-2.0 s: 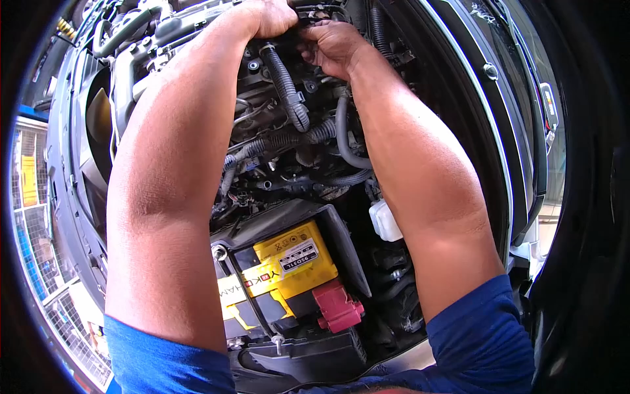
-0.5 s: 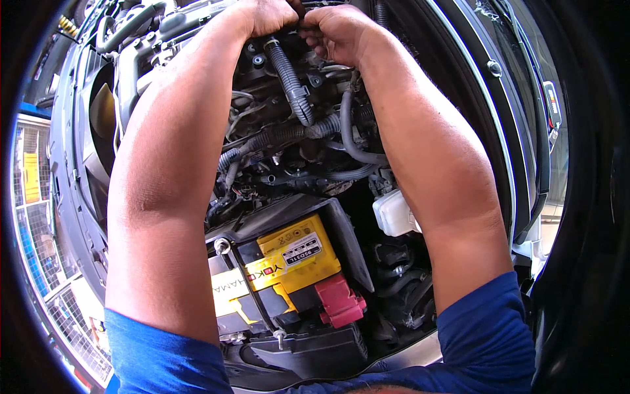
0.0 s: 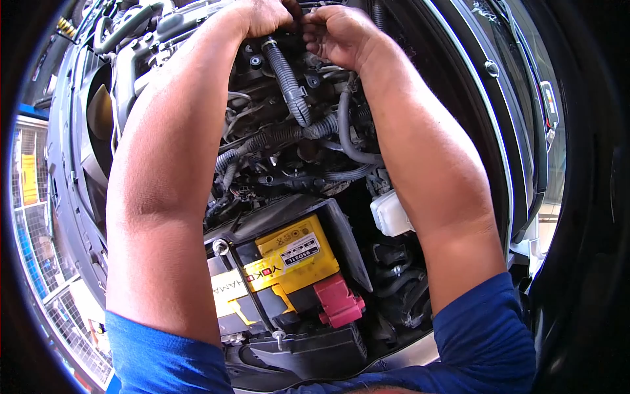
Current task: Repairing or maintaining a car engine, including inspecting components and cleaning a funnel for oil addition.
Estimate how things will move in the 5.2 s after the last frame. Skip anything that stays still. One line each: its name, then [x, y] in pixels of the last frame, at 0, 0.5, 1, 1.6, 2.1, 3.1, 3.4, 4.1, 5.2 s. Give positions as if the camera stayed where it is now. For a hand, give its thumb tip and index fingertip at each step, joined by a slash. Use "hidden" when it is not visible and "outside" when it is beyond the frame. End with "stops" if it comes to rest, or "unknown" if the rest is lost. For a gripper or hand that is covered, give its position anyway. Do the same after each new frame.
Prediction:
left hand: [287, 24]/[293, 19] [287, 19]/[294, 9] [285, 11]/[282, 4] [300, 16]/outside [299, 23]/[300, 5] [295, 19]/[289, 7] [292, 15]/[286, 3] [294, 14]/[299, 5] [287, 19]/[297, 4]
right hand: [304, 17]/[302, 21] [303, 19]/[295, 19] [298, 21]/[293, 23] [298, 23]/[294, 24] [296, 33]/[290, 29] [294, 34]/[292, 30] [299, 35]/[300, 30] [300, 39]/[300, 35] [294, 25]/[286, 26]

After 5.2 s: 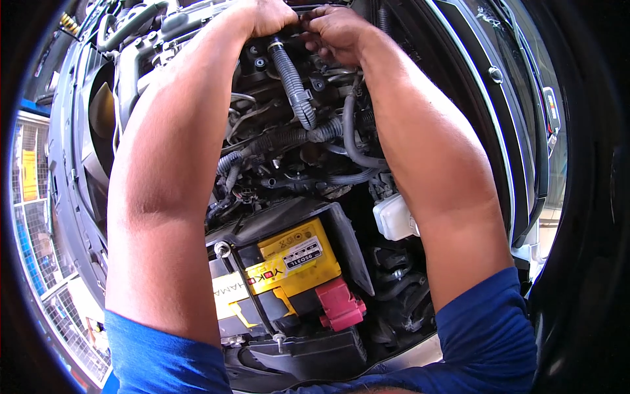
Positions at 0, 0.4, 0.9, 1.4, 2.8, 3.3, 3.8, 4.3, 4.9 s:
thin black rubber hose: [301, 20] [304, 17] [303, 18] [312, 20] [312, 17] [311, 17] [314, 17] [307, 19] [304, 18]
left hand: [295, 20]/[305, 5] [294, 11]/outside [289, 10]/outside [311, 23]/[313, 3] [299, 22]/[299, 6] [300, 23]/[298, 7] [300, 18]/outside [300, 28]/[309, 2] [292, 21]/[297, 14]
right hand: [302, 26]/[294, 26] [300, 24]/[298, 24] [300, 24]/[299, 18] [302, 34]/[305, 16] [305, 36]/[315, 14] [306, 36]/[315, 11] [306, 36]/[315, 8] [309, 21]/[311, 13] [296, 28]/[296, 27]

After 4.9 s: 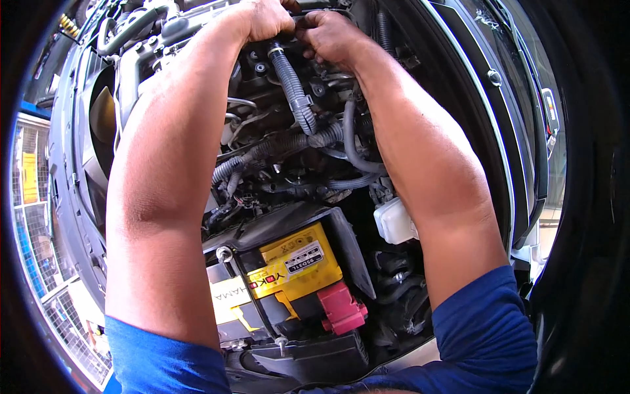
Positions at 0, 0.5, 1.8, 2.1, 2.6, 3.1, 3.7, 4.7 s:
left hand: [288, 28]/[293, 20] [299, 24]/[318, 7] [280, 24]/[281, 22] [277, 31]/[279, 31] [280, 18]/[281, 18] [283, 26]/[277, 23] [293, 34]/[281, 29] [292, 34]/[283, 28]
right hand: [292, 34]/[291, 33] [297, 39]/[288, 32] [290, 36]/[292, 32] [287, 37]/[289, 33] [289, 37]/[291, 30] [293, 32]/[298, 23] [297, 40]/[310, 17] [289, 37]/[305, 17]

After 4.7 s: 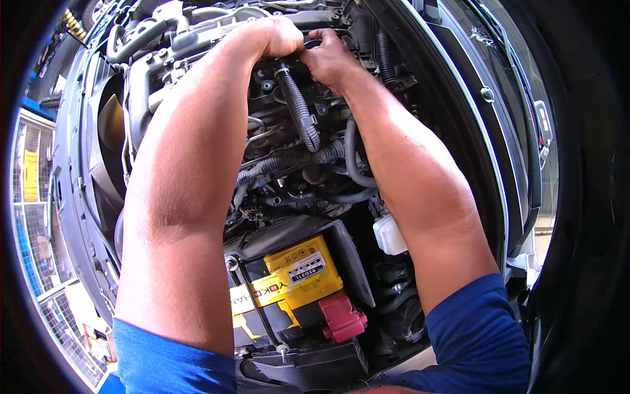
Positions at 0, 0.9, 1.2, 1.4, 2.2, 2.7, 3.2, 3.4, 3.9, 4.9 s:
right hand: [296, 56]/[311, 36] [303, 59]/[312, 34] [300, 60]/[313, 38] [303, 58]/[318, 36] [306, 62]/[322, 37] [312, 61]/[324, 38] [311, 62]/[325, 38] [309, 61]/[323, 37] [307, 62]/[326, 40] [309, 68]/[307, 65]

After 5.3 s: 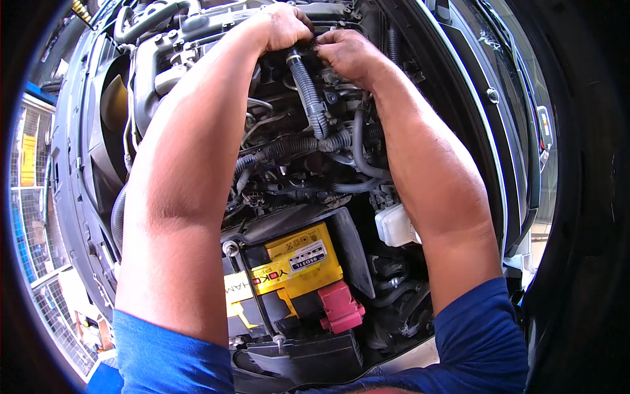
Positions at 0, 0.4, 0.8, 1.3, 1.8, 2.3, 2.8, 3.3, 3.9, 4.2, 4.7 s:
thin black rubber hose: [315, 38] [319, 39] [311, 34] [314, 32] [315, 31] [320, 32] [320, 35] [314, 37] [325, 35] [325, 27] [334, 37]
left hand: [315, 38]/[315, 32] [313, 47]/[316, 35] [306, 40]/[312, 29] [303, 30]/[309, 27] [306, 24]/[304, 23] [317, 31]/[346, 12] [323, 34]/[344, 16] [305, 32]/[312, 3] [314, 36]/[327, 17] [309, 36]/[323, 23] [312, 34]/[320, 32]
right hand: [319, 51]/[314, 49] [320, 47]/[314, 49] [321, 37]/[314, 28] [317, 43]/[313, 36] [317, 44]/[314, 38] [322, 35]/[310, 22] [330, 44]/[332, 33] [322, 48]/[331, 33] [328, 45]/[333, 29] [364, 39]/[366, 27] [344, 50]/[340, 40]

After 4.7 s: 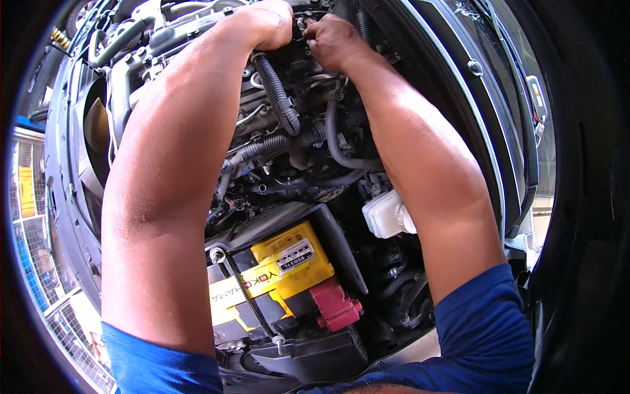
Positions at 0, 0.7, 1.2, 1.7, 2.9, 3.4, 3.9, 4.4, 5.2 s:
thin black rubber hose: [298, 29] [273, 36] [277, 35] [285, 33] hidden hidden hidden hidden hidden
left hand: [271, 30]/[281, 26] [187, 23]/[190, 10] [133, 253]/[130, 231] [157, 341]/[143, 324] [197, 372]/[180, 364] [186, 360]/[172, 352] [187, 352]/[172, 347] [189, 354]/[179, 351] outside
right hand: [310, 41]/[306, 31] [280, 38]/[277, 32] [290, 39]/[280, 31] [311, 42]/[306, 30] [372, 293]/[370, 275] [323, 367]/[319, 353] [498, 103]/[496, 89] [490, 87]/[507, 80] [203, 393]/[185, 373]

